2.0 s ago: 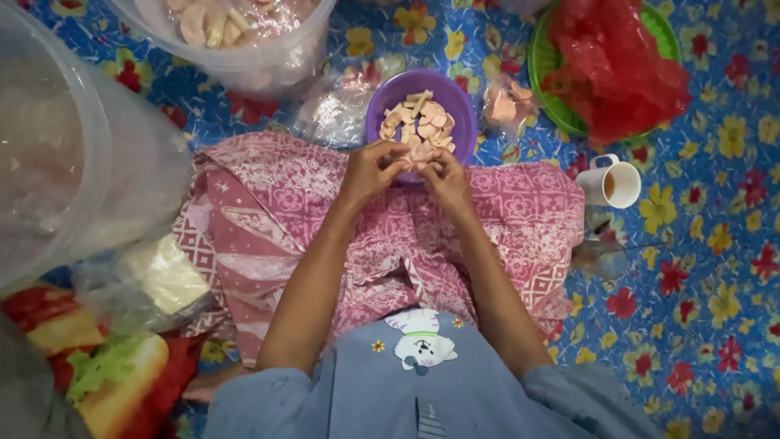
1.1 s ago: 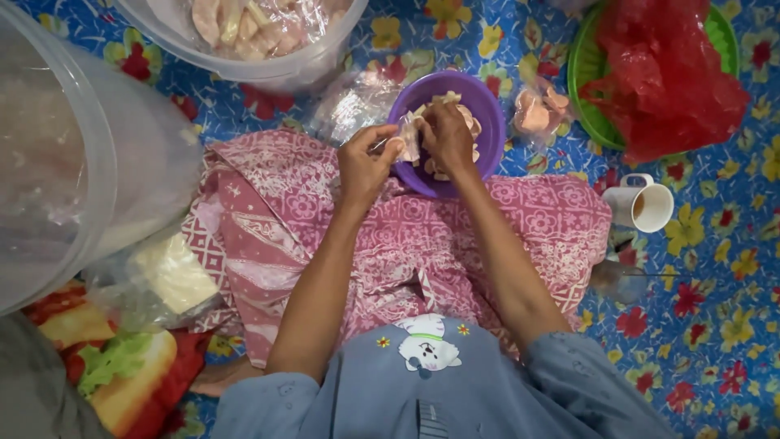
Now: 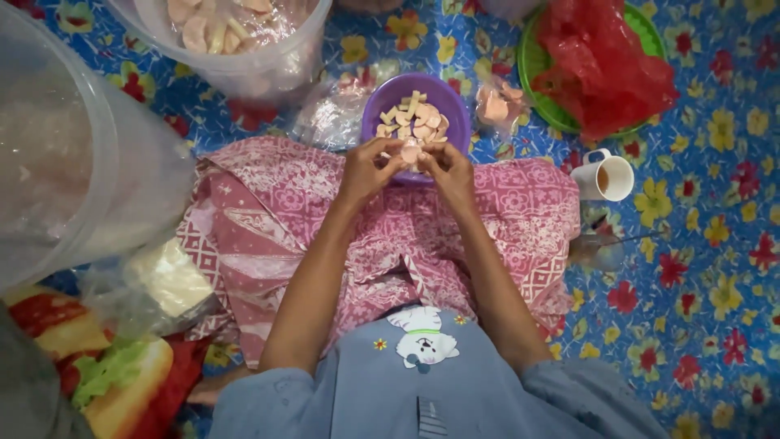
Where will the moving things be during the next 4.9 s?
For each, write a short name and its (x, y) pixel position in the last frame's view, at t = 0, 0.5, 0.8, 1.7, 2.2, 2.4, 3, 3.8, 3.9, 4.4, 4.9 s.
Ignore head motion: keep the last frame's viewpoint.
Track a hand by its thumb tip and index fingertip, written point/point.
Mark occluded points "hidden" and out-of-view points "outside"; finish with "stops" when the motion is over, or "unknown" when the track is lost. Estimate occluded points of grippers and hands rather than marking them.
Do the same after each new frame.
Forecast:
small clear plastic bag: (411, 155) (411, 159) (407, 166) (398, 167) (403, 161) (401, 156) (500, 105) (493, 102) stops
bunch of empty clear plastic bags: (331, 115) (331, 115) (331, 115) (331, 115) (331, 115) (331, 115) (331, 115) (339, 112) (341, 110) (346, 94) (342, 115)
left hand: (406, 161)/(405, 144) (403, 161)/(402, 139) (400, 157)/(400, 133) (397, 142)/(397, 139) (405, 135)/(402, 133) (401, 134)/(397, 140) (291, 107)/(291, 99) (311, 105)/(307, 100) (318, 106)/(315, 102) (329, 88)/(333, 75) (304, 97)/(294, 81)
right hand: (419, 156)/(423, 146) (413, 169)/(419, 150) (409, 172)/(411, 154) (412, 157)/(414, 141) (406, 149)/(407, 144) (409, 150)/(409, 145) (520, 105)/(520, 89) (456, 132)/(460, 117) (449, 132)/(453, 117) (431, 138)/(432, 124) (427, 155)/(426, 140)

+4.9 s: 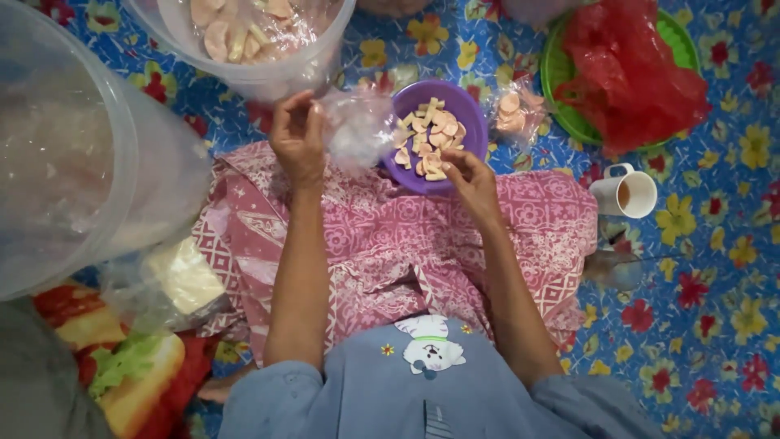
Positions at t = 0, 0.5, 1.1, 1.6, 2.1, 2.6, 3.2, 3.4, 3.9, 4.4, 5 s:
small clear plastic bag: hidden (392, 157) (411, 151) (411, 141) (421, 138) (425, 144) (427, 170) (430, 173) (421, 164) (421, 157) (424, 152)
bunch of empty clear plastic bags: (357, 127) (364, 159) (343, 139) (340, 120) (351, 130) (338, 130) stops
left hand: (319, 108)/(310, 92) (351, 127)/(341, 108) (304, 129)/(304, 113) (391, 143)/(380, 111) (347, 129)/(350, 112) (422, 154)/(401, 115) (411, 173)/(409, 140) (412, 179)/(416, 148) (394, 152)/(387, 136) (422, 164)/(419, 157) (412, 154)/(406, 152)
right hand: (441, 169)/(441, 154) (419, 156)/(419, 140) (439, 150)/(437, 143) (437, 142)/(435, 138) (445, 134)/(443, 133) (450, 144)/(449, 140) (444, 172)/(445, 165) (446, 173)/(446, 170) (442, 182)/(443, 177) (409, 173)/(412, 169) (428, 160)/(433, 161)

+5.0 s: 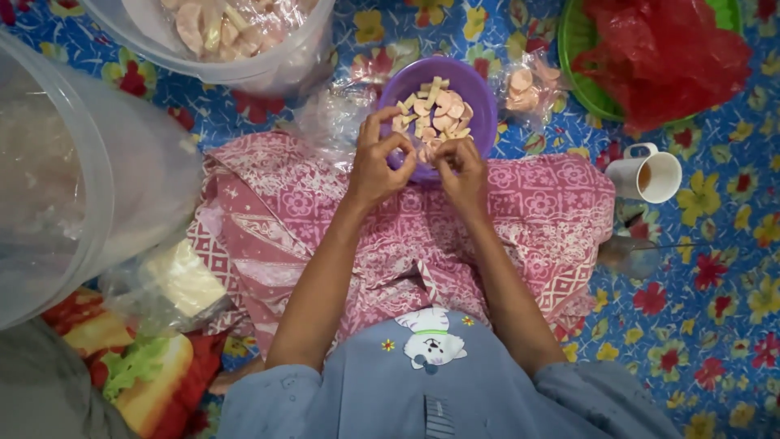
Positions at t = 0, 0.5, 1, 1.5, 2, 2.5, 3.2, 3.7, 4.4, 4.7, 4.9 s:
small clear plastic bag: (427, 149) (427, 151) (431, 168) (417, 165) (404, 140) (404, 134) (421, 148) (420, 162) (423, 161) (408, 146) (402, 140)
left hand: (413, 152)/(406, 151) (409, 157)/(410, 151) (425, 193)/(423, 166) (415, 179)/(412, 163) (402, 148)/(394, 131) (404, 145)/(398, 131) (410, 158)/(410, 144) (415, 171)/(414, 153) (415, 170)/(419, 152) (405, 156)/(405, 138) (402, 144)/(403, 129)
right hand: (431, 155)/(436, 157) (438, 177)/(427, 171) (444, 194)/(434, 186) (473, 176)/(467, 164) (450, 140)/(448, 131) (441, 126)/(446, 119) (444, 147)/(450, 137) (430, 162)/(432, 152) (419, 169)/(427, 159) (430, 149)/(437, 140) (450, 117)/(454, 101)

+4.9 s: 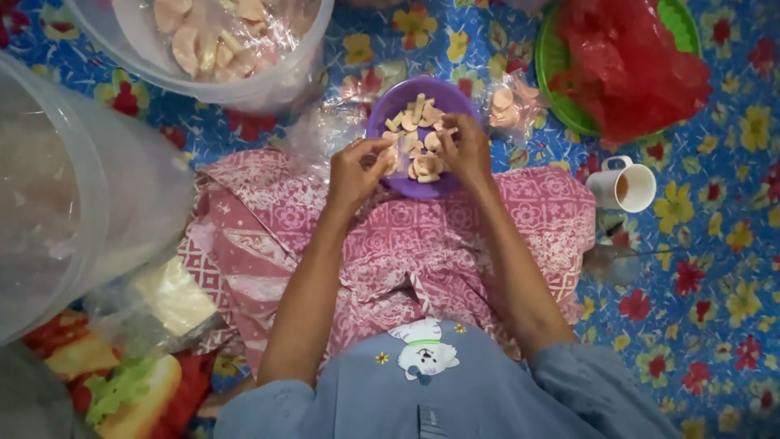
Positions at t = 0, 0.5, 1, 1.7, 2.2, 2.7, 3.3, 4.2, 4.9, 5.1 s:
small clear plastic bag: (395, 156) (397, 156) (404, 157) (411, 169) (412, 172) (397, 188) (401, 186) (424, 172) (507, 101) (507, 101)
left hand: (395, 160)/(395, 146) (396, 159)/(397, 144) (399, 168)/(398, 151) (410, 193)/(410, 165) (410, 183)/(407, 145) (409, 171)/(406, 162) (408, 169)/(408, 166) (387, 151)/(385, 144) (287, 133)/(288, 126) (289, 135)/(289, 126)
right hand: (439, 134)/(443, 119) (433, 127)/(435, 109) (438, 163)/(442, 150) (421, 187)/(428, 172) (419, 183)/(426, 167) (412, 181)/(408, 164) (409, 175)/(408, 172) (437, 185)/(434, 181) (477, 161)/(486, 146) (434, 172)/(434, 157)

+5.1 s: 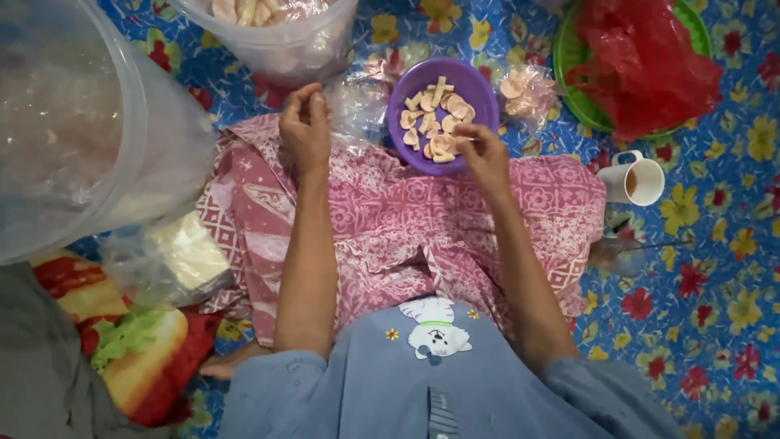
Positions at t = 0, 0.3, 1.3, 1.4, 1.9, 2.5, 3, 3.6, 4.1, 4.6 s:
small clear plastic bag: hidden hidden (368, 88) (376, 89) (414, 130) (425, 146) (427, 146) (421, 129) (424, 123) (433, 130)
left hand: (318, 96)/(318, 87) (319, 91)/(320, 81) (343, 88)/(335, 72) (357, 86)/(345, 70) (419, 127)/(414, 105) (424, 136)/(424, 128) (417, 126)/(414, 113) (415, 113)/(414, 115) (397, 107)/(390, 92) (434, 154)/(431, 139)
right hand: (454, 143)/(455, 129) (397, 117)/(391, 105) (394, 85)/(395, 81) (406, 88)/(409, 84) (427, 122)/(424, 119) (427, 152)/(435, 133) (434, 148)/(445, 127) (430, 142)/(436, 122) (440, 141)/(442, 141) (432, 146)/(432, 150)

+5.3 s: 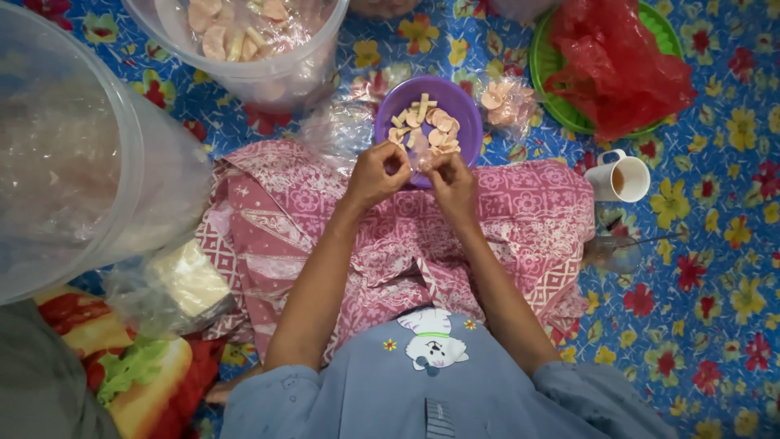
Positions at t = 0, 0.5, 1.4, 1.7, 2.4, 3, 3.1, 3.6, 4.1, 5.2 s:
small clear plastic bag: (420, 152) (425, 154) (429, 151) (418, 137) (416, 134) (420, 139) stops
left hand: (411, 170)/(407, 168) (413, 160)/(411, 153) (423, 164)/(424, 148) (410, 147)/(408, 134) (408, 143)/(407, 128) (413, 150)/(410, 135) stops
right hand: (424, 171)/(430, 168) (433, 172)/(428, 165) (436, 166)/(429, 156) (454, 128)/(451, 113) (449, 131)/(453, 125) (434, 147)/(440, 138) (439, 144)/(446, 137) (430, 150)/(437, 143) (432, 148)/(438, 141) (415, 160)/(417, 147)

